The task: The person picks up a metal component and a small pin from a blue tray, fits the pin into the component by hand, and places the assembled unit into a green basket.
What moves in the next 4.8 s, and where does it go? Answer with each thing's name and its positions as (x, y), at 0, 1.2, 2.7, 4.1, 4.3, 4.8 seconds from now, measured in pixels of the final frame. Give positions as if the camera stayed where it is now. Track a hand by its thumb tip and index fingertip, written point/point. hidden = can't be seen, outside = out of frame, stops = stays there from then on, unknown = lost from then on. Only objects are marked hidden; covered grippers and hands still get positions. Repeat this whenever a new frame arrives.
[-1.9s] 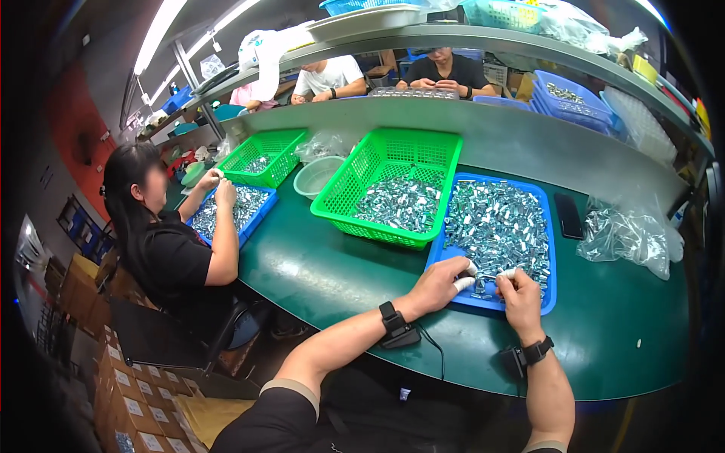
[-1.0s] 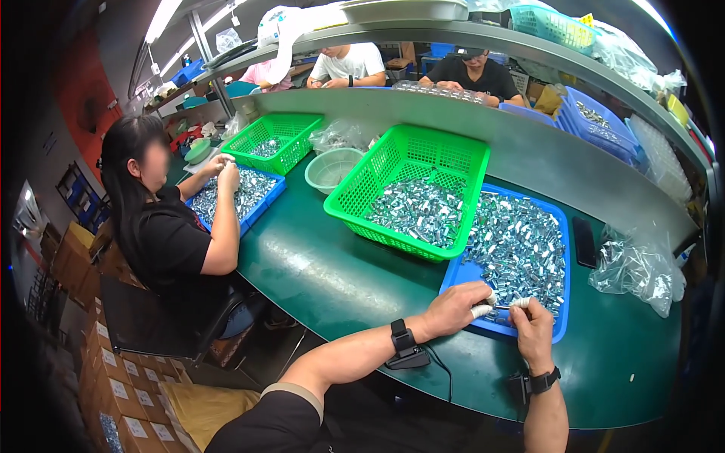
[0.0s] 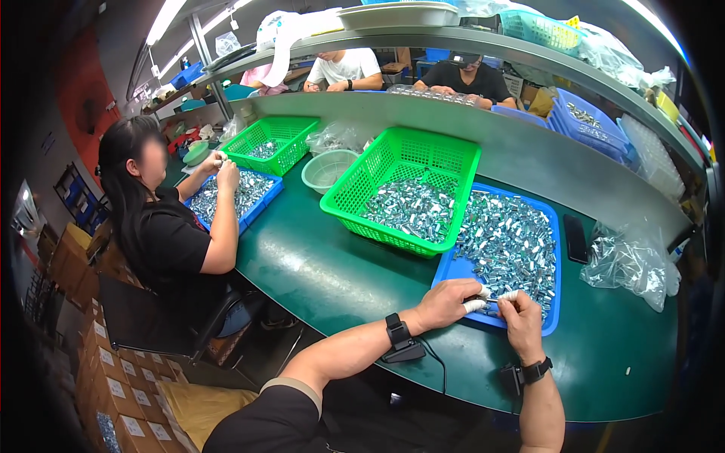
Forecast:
thin metal pin: (492, 300) (492, 294) (492, 301) (502, 285) (499, 291) (500, 292)
left hand: (481, 303)/(483, 293) (465, 275)/(467, 268) (480, 305)/(480, 297) (473, 272)/(479, 266) (472, 276)/(478, 269) (491, 288)/(492, 278)

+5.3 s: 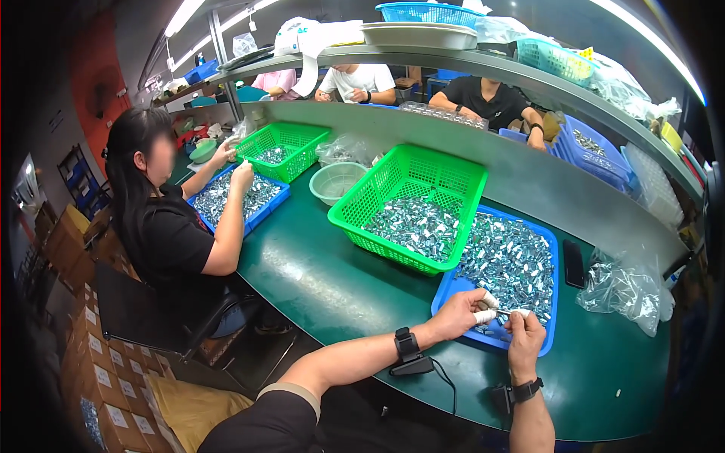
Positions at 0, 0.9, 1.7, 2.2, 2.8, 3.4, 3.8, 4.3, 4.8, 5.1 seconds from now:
thin metal pin: (503, 313) (500, 312) (491, 311) (496, 307) (490, 316) (500, 309) (490, 312) (488, 316) (498, 306) (500, 303)
small silver metal component: (496, 310) (460, 253) hidden hidden hidden hidden hidden hidden hidden hidden
left hand: (492, 315)/(495, 308) (461, 264)/(462, 253) (474, 307)/(479, 300) (482, 308)/(486, 299) (479, 312)/(483, 304) (477, 292)/(484, 284) (479, 316)/(482, 306) (477, 321)/(480, 312) (460, 265)/(467, 255) (470, 291)/(477, 282)
right hand: (514, 312)/(508, 319) (510, 314)/(504, 322) (502, 314)/(497, 319) (508, 309)/(500, 317) (505, 313)/(496, 330) (512, 307)/(500, 324) (501, 313)/(496, 324) (497, 317)/(497, 325) (511, 304)/(498, 322) (513, 303)/(499, 321)

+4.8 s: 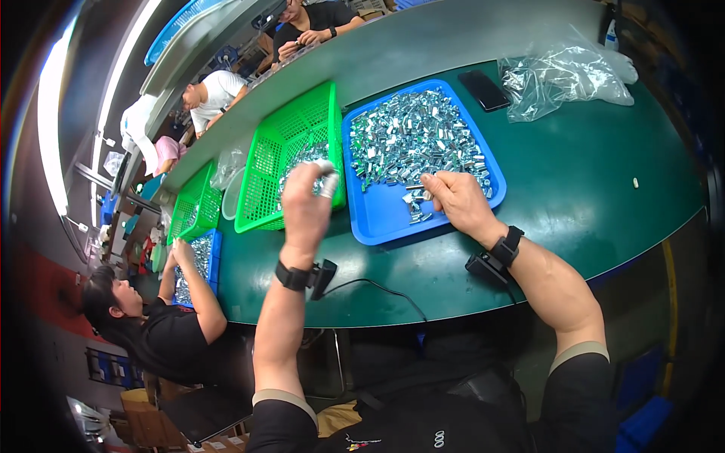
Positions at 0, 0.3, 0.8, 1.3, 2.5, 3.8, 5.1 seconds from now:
small silver metal component: hidden hidden hidden (394, 192) (403, 204) (403, 187) hidden
left hand: (344, 182)/(338, 170) (386, 192)/(384, 180) (393, 196)/(386, 188) (394, 199)/(391, 191) (402, 207)/(397, 200) (401, 191)/(401, 183) (390, 184)/(390, 178)

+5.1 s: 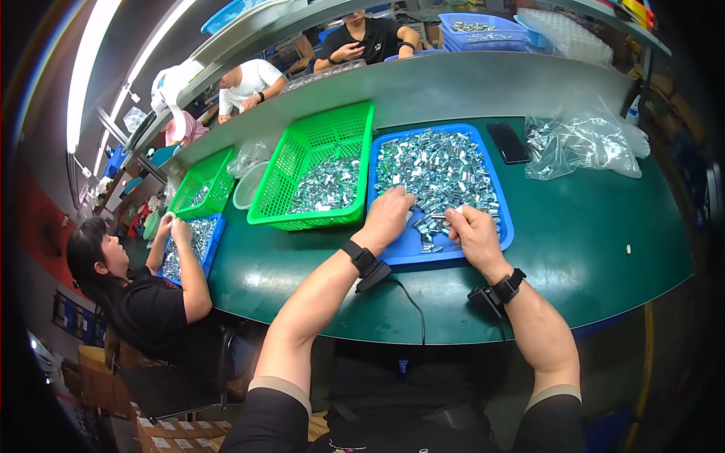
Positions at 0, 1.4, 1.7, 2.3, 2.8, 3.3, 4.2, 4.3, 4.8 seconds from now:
thin metal pin: (438, 216) (445, 233) (440, 226) (440, 231) (441, 230) (441, 224) (432, 217) (429, 220) (438, 218)
small silver metal component: hidden hidden hidden hidden hidden hidden (408, 212) (414, 211) (426, 219)
left hand: (408, 210)/(410, 204) (432, 240)/(428, 233) (430, 236)/(425, 229) (428, 238)/(424, 232) (426, 237)/(422, 229) (415, 234)/(412, 226) (406, 219)/(408, 210) (413, 218)/(413, 211) (423, 222)/(422, 215)
right hand: (447, 210)/(451, 229) (448, 225)/(458, 239) (446, 217)/(449, 227) (450, 223)/(452, 232) (449, 229)/(451, 234) (450, 215)/(455, 231) (443, 209)/(448, 226) (443, 212)/(448, 226) (448, 214)/(451, 225)

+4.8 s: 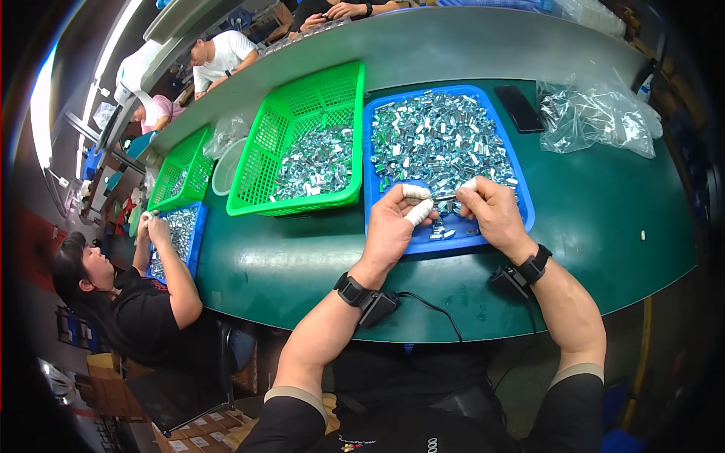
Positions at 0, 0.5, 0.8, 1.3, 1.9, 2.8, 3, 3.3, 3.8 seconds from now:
thin metal pin: (445, 198) (445, 204) (444, 193) (439, 190) (435, 202) (439, 202) (436, 202) (440, 180) (438, 183)
small silver metal component: (432, 199) (432, 205) (409, 193) hidden hidden hidden hidden hidden hidden
left hand: (428, 203)/(427, 194) (432, 210)/(429, 203) (405, 196)/(402, 189) (405, 205)/(411, 191) (418, 199)/(415, 190) (424, 207)/(425, 197) (423, 207)/(424, 198) (366, 172)/(364, 157) (407, 201)/(408, 191)
right hand: (457, 193)/(460, 205) (455, 189)/(463, 214) (455, 182)/(460, 207) (452, 177)/(455, 204) (446, 192)/(453, 211) (449, 193)/(459, 218) (445, 194)/(455, 217) (452, 179)/(454, 199) (448, 181)/(452, 201)

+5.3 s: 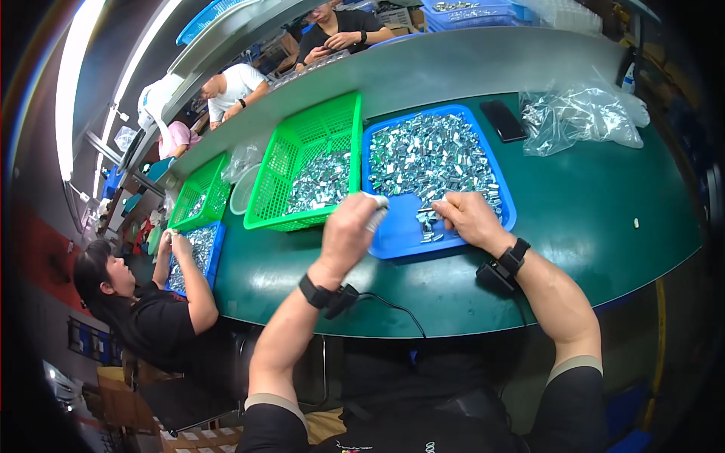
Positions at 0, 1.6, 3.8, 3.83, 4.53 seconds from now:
small silver metal component: hidden hidden (404, 219) (404, 219) (417, 226)
left hand: (382, 214)/(382, 205) (401, 220)/(401, 214) (398, 225)/(401, 210) (398, 226)/(400, 213) (415, 233)/(411, 222)

